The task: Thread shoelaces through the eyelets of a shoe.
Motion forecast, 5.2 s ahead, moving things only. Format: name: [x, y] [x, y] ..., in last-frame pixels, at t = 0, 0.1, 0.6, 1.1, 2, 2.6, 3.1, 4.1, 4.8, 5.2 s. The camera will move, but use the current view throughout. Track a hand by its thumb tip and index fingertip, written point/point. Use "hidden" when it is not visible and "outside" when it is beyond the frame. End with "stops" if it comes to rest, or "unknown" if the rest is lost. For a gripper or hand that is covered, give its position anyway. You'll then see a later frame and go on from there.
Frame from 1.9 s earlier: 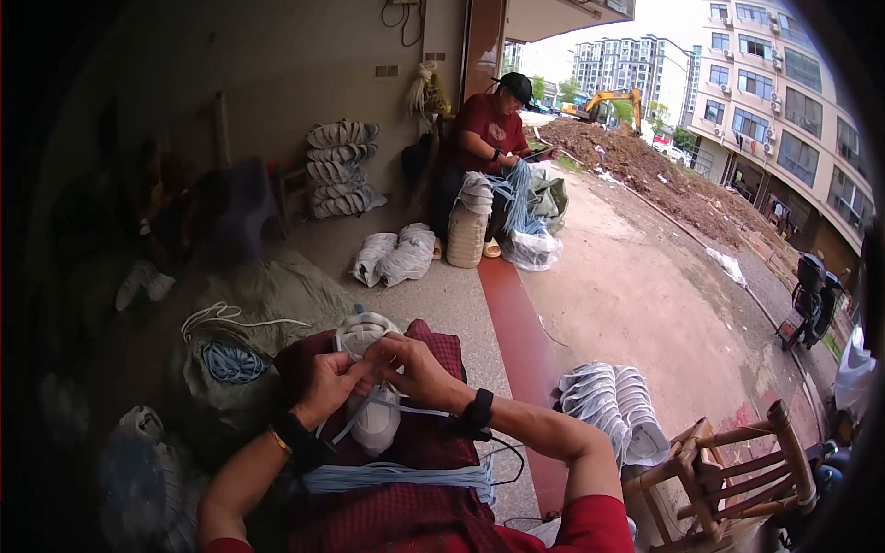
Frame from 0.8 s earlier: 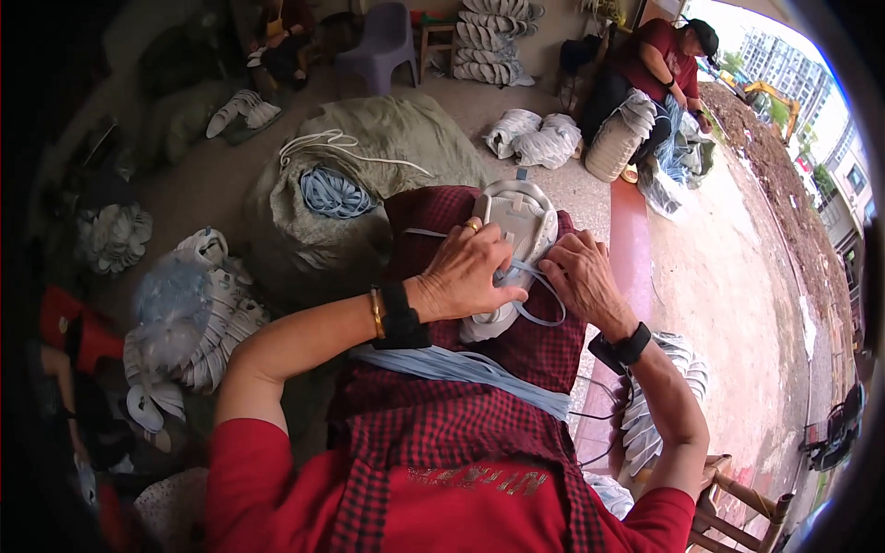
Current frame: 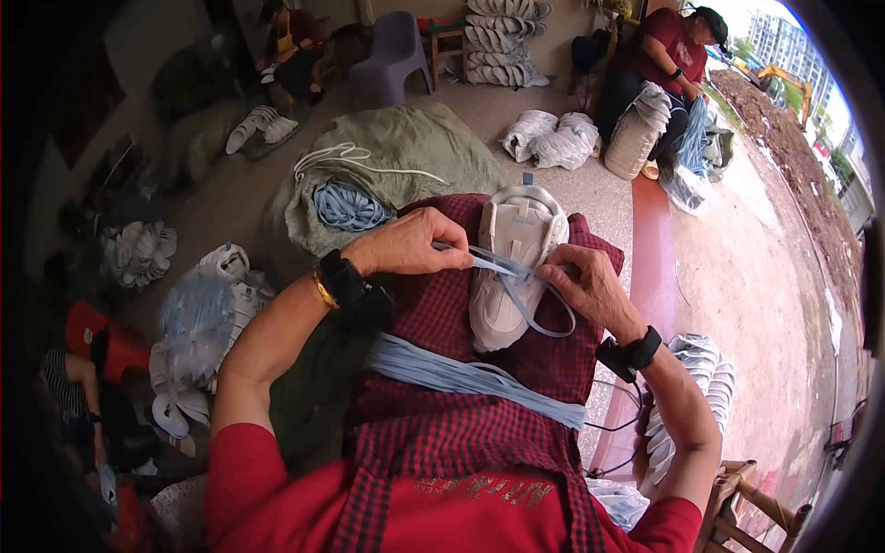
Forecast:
light blue shoelace: [512, 271] [510, 269] [503, 266] [510, 271] [522, 270] [549, 274] [540, 288] [557, 267] [499, 250] [511, 267]
left hand: [468, 259]/[464, 262] [464, 232]/[455, 259] [476, 265]/[474, 258] [454, 244]/[428, 263] [475, 270]/[483, 266] [519, 274]/[523, 265] [532, 297]/[530, 309] [511, 244]/[503, 228] [352, 183]/[360, 180] [378, 209]/[378, 198]
right hand: [548, 272]/[554, 273] [543, 280]/[549, 265] [523, 271]/[525, 279] [555, 276]/[567, 288] [572, 354]/[561, 347] [602, 291]/[591, 294] [546, 306]/[541, 283] [627, 251]/[623, 238] [567, 291]/[563, 272] [564, 282]/[562, 269]

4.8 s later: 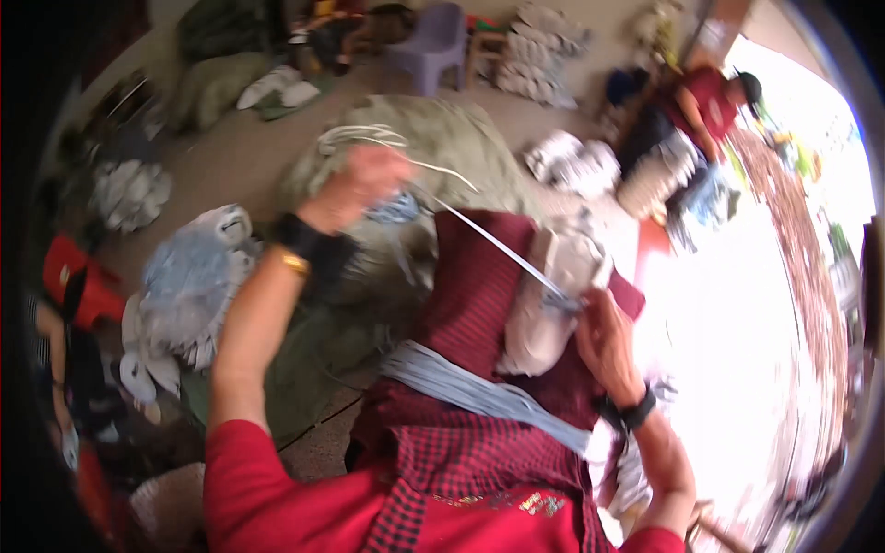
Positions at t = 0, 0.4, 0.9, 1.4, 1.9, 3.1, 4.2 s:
light blue shoelace: [542, 281] [544, 297] [558, 298] [555, 302] [552, 306] [537, 291] [541, 295]
left hand: [400, 177]/[408, 175] [416, 209]/[415, 197] [528, 282]/[523, 269] [546, 281]/[528, 265] [534, 288]/[522, 281] [522, 275]/[509, 269] [527, 279]/[513, 276]
right hand: [591, 328]/[592, 310] [592, 320]/[592, 307] [601, 300]/[605, 314] [583, 278]/[605, 268] [575, 318]/[589, 306] [567, 289]/[575, 285] [574, 297]/[578, 290]

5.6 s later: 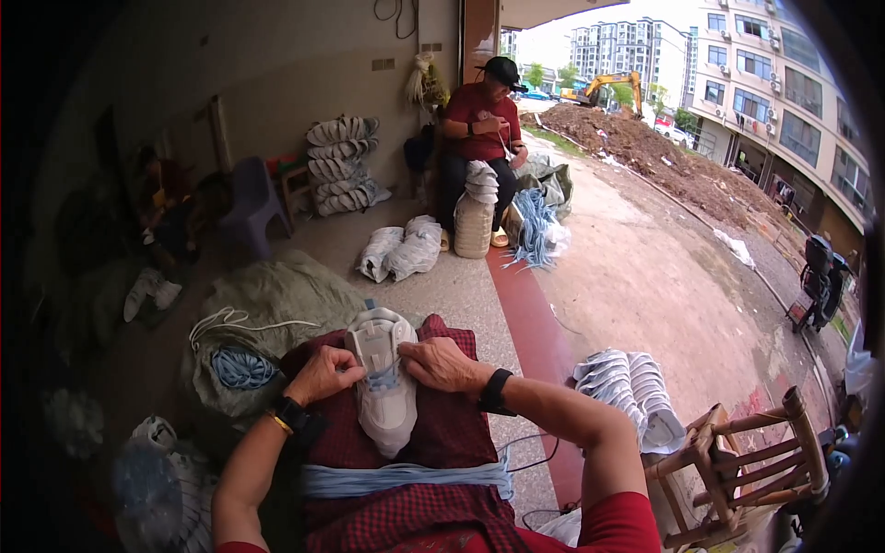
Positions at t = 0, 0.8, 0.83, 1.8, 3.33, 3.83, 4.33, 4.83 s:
light blue shoelace: [383, 379] [372, 383] [373, 383] [384, 373] [371, 387] [331, 410] [399, 382] [401, 384]
right hand: [406, 364]/[410, 358] [402, 369]/[405, 365] [402, 370]/[405, 365] [428, 360]/[430, 355] unknown

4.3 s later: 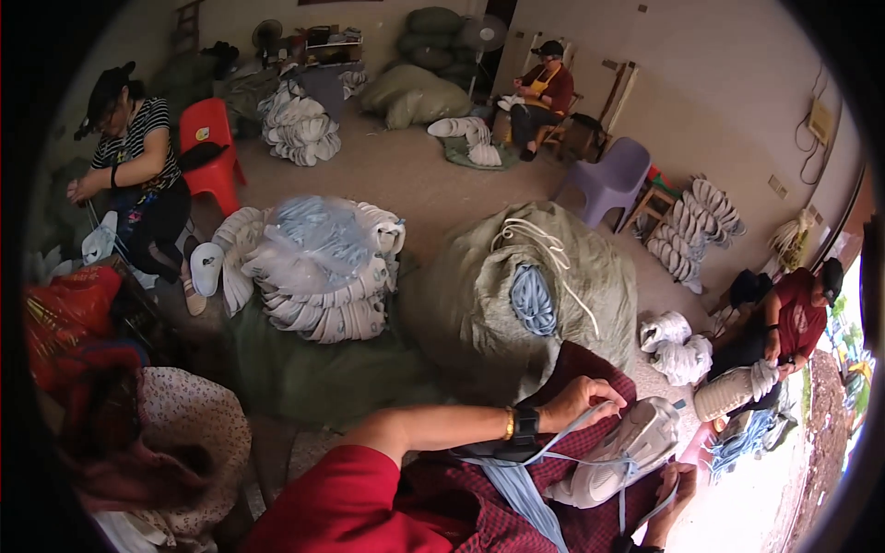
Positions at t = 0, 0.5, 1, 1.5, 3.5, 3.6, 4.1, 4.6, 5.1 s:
left hand: [617, 409]/[621, 406] [618, 408]/[619, 407] [624, 409]/[625, 408] [622, 416]/[621, 414] [529, 531]/[528, 536] [529, 529]/[527, 534] [536, 519]/[539, 518] [557, 505]/[561, 506] [579, 508]/[579, 507]
right hand: [673, 465]/[671, 470] [670, 464]/[669, 470] [668, 466]/[670, 469] [667, 469]/[668, 474] outside outside/[531, 552] [558, 538]/[555, 529] [570, 535]/[568, 528] [586, 528]/[590, 523]

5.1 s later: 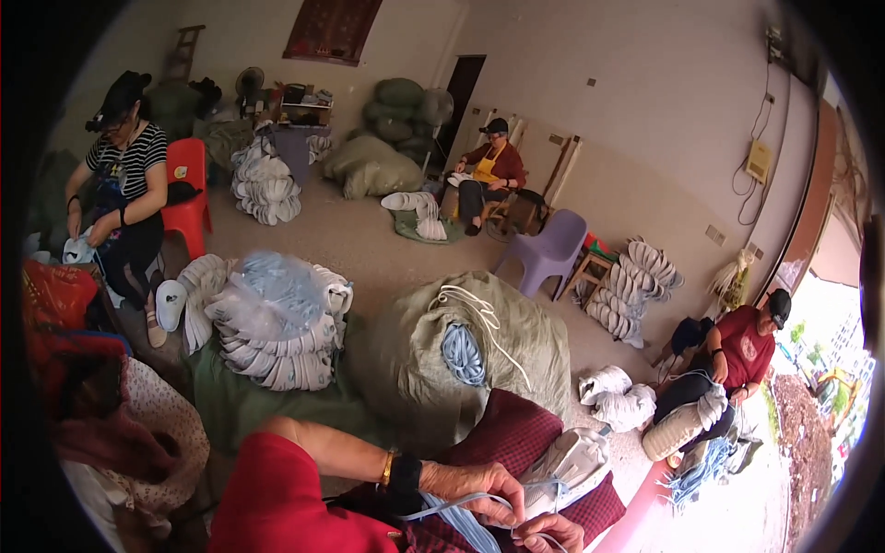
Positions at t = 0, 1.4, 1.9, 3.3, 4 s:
left hand: [513, 523]/[514, 524] [536, 459]/[535, 458] [545, 460]/[542, 457] [532, 461]/[539, 457] [546, 459]/[541, 456]
right hand: [522, 539]/[525, 534] [577, 498]/[581, 500] [580, 496]/[582, 498] [575, 491]/[572, 487] [602, 449]/[590, 458]

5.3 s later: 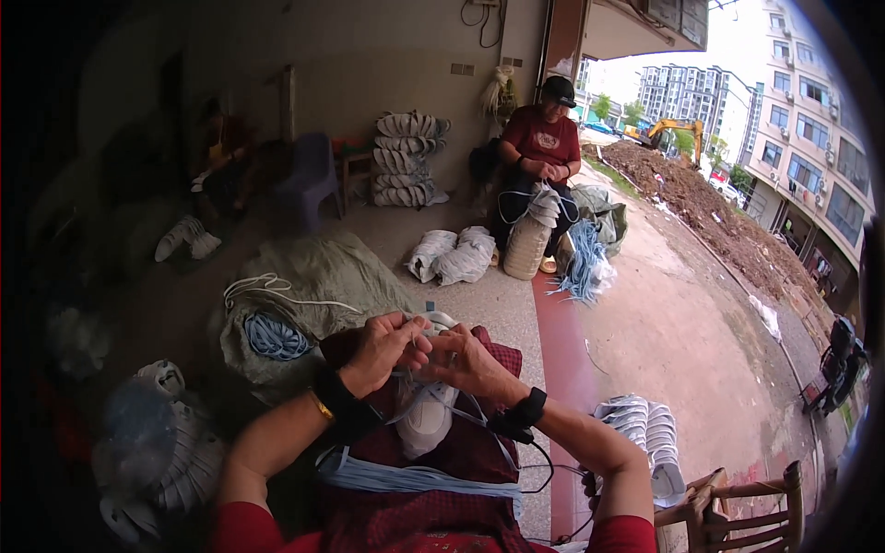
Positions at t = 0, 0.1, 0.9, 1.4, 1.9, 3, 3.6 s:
light blue shoelace: [426, 388] [429, 392] [426, 390] [433, 370] [428, 378] [431, 374] [436, 374]
left hand: [418, 317]/[426, 328] [417, 325]/[425, 335] [416, 308]/[428, 319] [229, 294]/[237, 295] [404, 400]/[397, 385] [388, 361]/[389, 346] [402, 367]/[407, 355]
right hand: [428, 375]/[421, 357] [421, 380]/[417, 363] [440, 358]/[436, 360] [635, 293]/[623, 299] [469, 356]/[480, 360] [478, 425]/[465, 408] [479, 382]/[481, 376]

